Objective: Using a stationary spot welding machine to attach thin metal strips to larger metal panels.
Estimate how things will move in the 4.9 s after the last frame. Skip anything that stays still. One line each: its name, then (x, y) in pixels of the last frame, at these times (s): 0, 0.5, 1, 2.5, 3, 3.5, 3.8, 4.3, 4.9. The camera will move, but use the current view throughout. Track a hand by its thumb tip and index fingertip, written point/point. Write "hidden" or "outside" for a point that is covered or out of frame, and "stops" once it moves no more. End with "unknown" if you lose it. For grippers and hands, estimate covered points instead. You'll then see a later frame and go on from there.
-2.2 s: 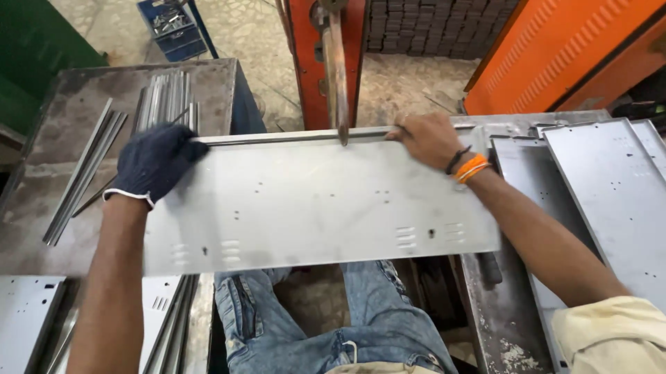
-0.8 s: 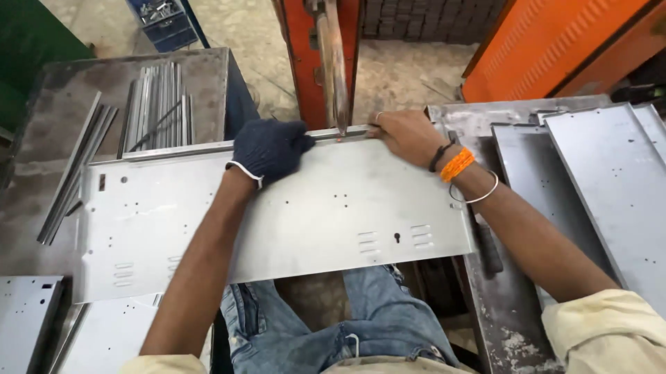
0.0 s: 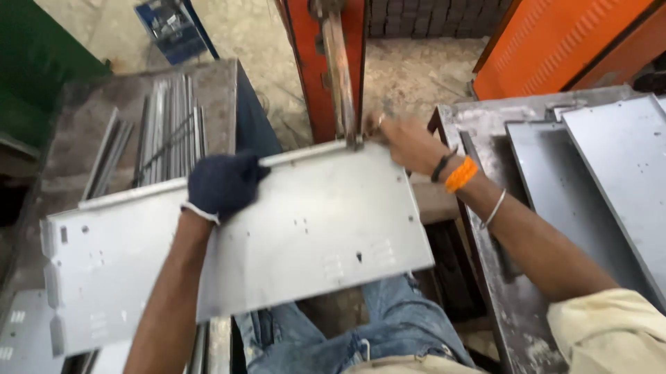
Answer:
grey vented metal panel: (239, 244) (272, 265) (310, 312) outside (130, 316) stops
grey vented metal panel: (630, 177) (630, 177) (630, 177) (630, 177) (630, 177) (630, 177) outside outside (452, 154)
long square metal bar: (255, 181) (275, 196) (312, 246) (310, 238) (349, 242) (625, 251) (601, 258) (540, 184) (505, 127)
thin metal strip: (224, 172) (256, 200) (299, 251) outside (81, 320) stops
left hand: (267, 170)/(257, 169) (288, 196)/(280, 197) (331, 249)/(322, 245) (79, 335)/(78, 340) (348, 243)/(361, 241) (531, 272)/(537, 273) (500, 270)/(505, 266) (571, 244)/(560, 230) (404, 184)/(399, 157)
right hand: (389, 136)/(377, 123) (386, 168)/(392, 160) (399, 246)/(405, 218) (385, 259)/(384, 259) (389, 277)/(398, 267) (627, 256)/(625, 240) (592, 242)/(592, 236) (539, 208)/(546, 220) (489, 157)/(494, 144)

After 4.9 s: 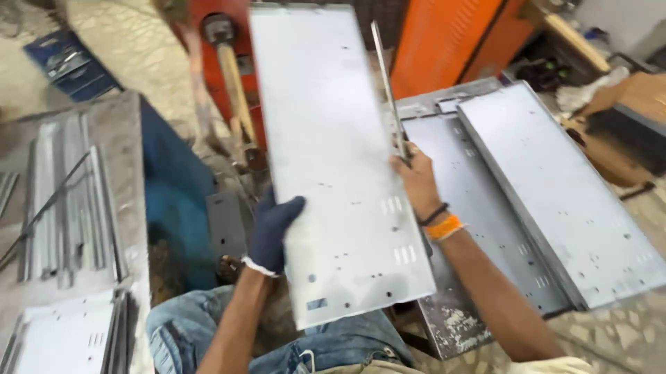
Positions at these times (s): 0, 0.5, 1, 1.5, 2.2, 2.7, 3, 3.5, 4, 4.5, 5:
grey vented metal panel: (333, 166) (263, 210) (247, 186) (238, 191) (197, 194) (183, 191) (186, 190) (217, 189) (238, 187) stops
long square metal bar: (398, 130) (340, 137) (359, 135) (251, 123) (296, 122) (291, 122) (291, 120) (270, 119) (252, 120) (248, 121) (235, 124)
thin metal strip: hidden hidden hidden hidden (94, 205) (110, 212) (120, 212) (78, 183) (109, 205) (227, 128) (242, 118)
left hand: (301, 201)/(298, 175) (218, 245)/(221, 221) (160, 197)/(132, 153) (126, 167)/(131, 153) (118, 256)/(119, 257) (143, 273)/(140, 272) (144, 270)/(147, 273) (81, 289)/(91, 280) outside (114, 164)/(108, 155) (81, 177)/(82, 169)
right hand: (389, 160)/(393, 146) (341, 169)/(341, 165) (342, 135)/(333, 128) (253, 131)/(257, 107) (292, 123)/(300, 121) (287, 123)/(296, 122) (286, 121)/(294, 120) (280, 115)/(285, 115) (255, 111)/(266, 111) (250, 116)/(263, 117) (252, 118)/(249, 113)

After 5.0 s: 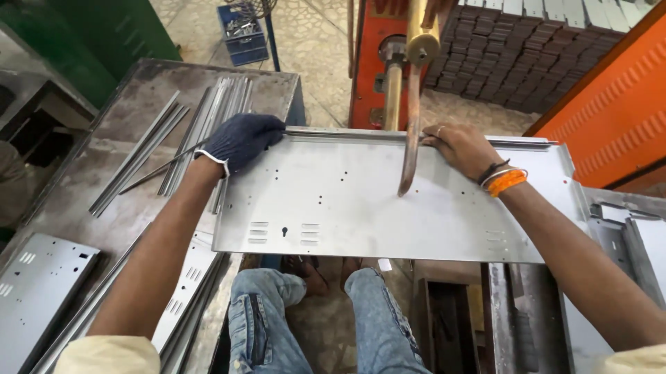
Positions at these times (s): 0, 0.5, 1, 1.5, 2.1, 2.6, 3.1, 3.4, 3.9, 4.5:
grey vented metal panel: (395, 195) (395, 197) (399, 199) (398, 198) (400, 226) (407, 247) (465, 256) (476, 257) (478, 259) (545, 269)
long square metal bar: (416, 140) (406, 143) (405, 145) (410, 141) (417, 162) (430, 186) (479, 193) (484, 190) (491, 197) (542, 201)
thin metal strip: (416, 135) (407, 137) (405, 138) (411, 136) (414, 158) (425, 179) (478, 187) (483, 185) (487, 191) (543, 197)
left hand: (279, 135)/(279, 128) (277, 132)/(278, 119) (279, 134)/(283, 121) (286, 131)/(285, 128) (288, 154)/(288, 148) (286, 176)/(287, 166) (349, 175)/(349, 170) (351, 174)/(350, 170) (358, 180)/(357, 174) (392, 146)/(399, 136)
right hand: (428, 140)/(424, 133) (423, 142)/(427, 142) (415, 144)/(442, 150) (416, 140)/(431, 145) (417, 162)/(436, 167) (420, 185)/(434, 185) (483, 191)/(500, 195) (487, 190)/(499, 187) (494, 197)/(510, 202) (535, 200)/(571, 213)

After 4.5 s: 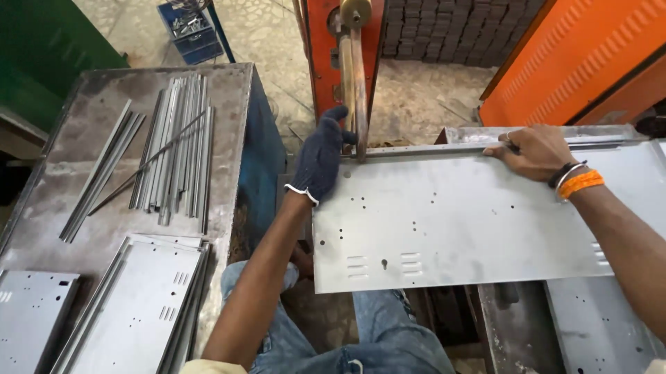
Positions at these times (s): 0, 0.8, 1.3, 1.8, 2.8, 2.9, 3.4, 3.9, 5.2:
grey vented metal panel: (499, 216) (342, 221) (305, 224) (284, 234) (222, 248) (225, 250) (257, 270) (297, 308) (273, 337)
long square metal bar: (494, 152) (360, 152) (316, 159) (299, 167) (237, 175) (235, 180) (266, 204) (303, 252) (395, 241)
thin metal strip: (491, 146) (345, 151) (309, 155) (285, 164) (220, 176) (223, 180) (250, 210) (297, 254) (254, 289)
left hand: (331, 119)/(341, 108) (228, 167)/(223, 161) (263, 168)/(256, 150) (330, 163)/(325, 158) (286, 172)/(259, 179) (285, 179)/(263, 183) (305, 205)/(281, 209) (341, 263)/(319, 249) (285, 268)/(281, 256)
right hand: (487, 151)/(523, 158) (407, 149)/(414, 140) (395, 150)/(412, 155) (374, 156)/(390, 160) (388, 159)/(374, 152) (387, 164)/(372, 155) (387, 183)/(379, 165) (374, 258)/(371, 229) (421, 243)/(429, 234)

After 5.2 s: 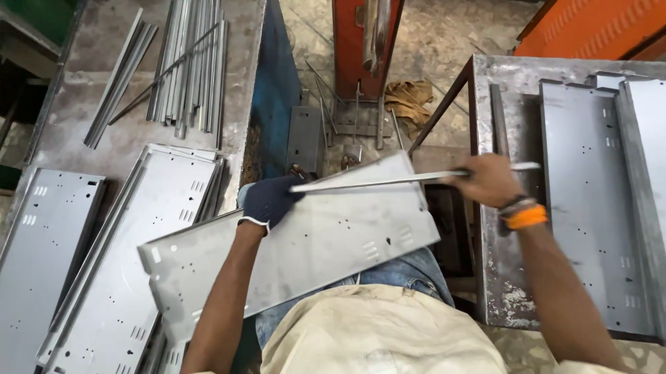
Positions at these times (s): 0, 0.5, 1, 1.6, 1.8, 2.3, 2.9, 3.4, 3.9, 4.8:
grey vented metal panel: (291, 249) (138, 286) (155, 231) stops
grey vented metal panel: (650, 177) (650, 177) (650, 177) (650, 177) (650, 177) (650, 177) (650, 177) (650, 177) (650, 177) outside
long square metal bar: (416, 178) (354, 183) (299, 194) (326, 169) (323, 171) (334, 173) (339, 168) (468, 221) (637, 235) (627, 247)
thin metal strip: (276, 201) (69, 263) (121, 220) stops
left hand: (301, 194)/(298, 182) (131, 215)/(132, 212) (218, 196)/(221, 179) (296, 150)/(305, 155) (290, 152)/(299, 151) (302, 153)/(313, 159) (309, 150)/(314, 156) (438, 179)/(442, 181) (561, 232)/(555, 218) (543, 235)/(544, 234)
right hand: (443, 181)/(453, 174) (395, 206)/(401, 203) (337, 209)/(343, 205) (560, 148)/(542, 121) (506, 156)/(491, 138) (352, 154)/(353, 151) (345, 153)/(349, 149) (540, 218)/(568, 182) (624, 245)/(635, 254) (626, 238)/(628, 238)

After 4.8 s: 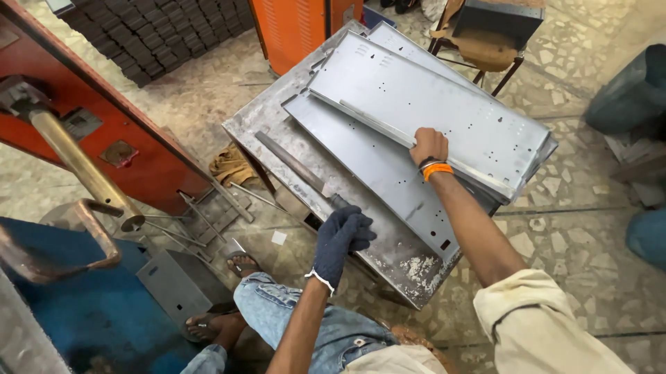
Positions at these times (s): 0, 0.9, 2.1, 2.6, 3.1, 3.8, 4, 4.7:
grey vented metal panel: (429, 114) (328, 237) (83, 281) (148, 275) (136, 245) (132, 269) (94, 302) (13, 336)
long square metal bar: (425, 149) (387, 162) (303, 136) (280, 138) (171, 156) (119, 174) (147, 163) (168, 164)
left hand: (353, 217)/(358, 210) (322, 219)/(317, 203) (187, 273)/(183, 253) (117, 313)/(124, 293) (25, 345)/outside outside outside outside
right hand: (419, 144)/(420, 143) (371, 165)/(371, 168) (266, 146)/(270, 134) (261, 143)/(259, 129) (154, 171)/(158, 166) (123, 175)/(149, 165) (142, 174)/(168, 161) (168, 171)/(183, 159)

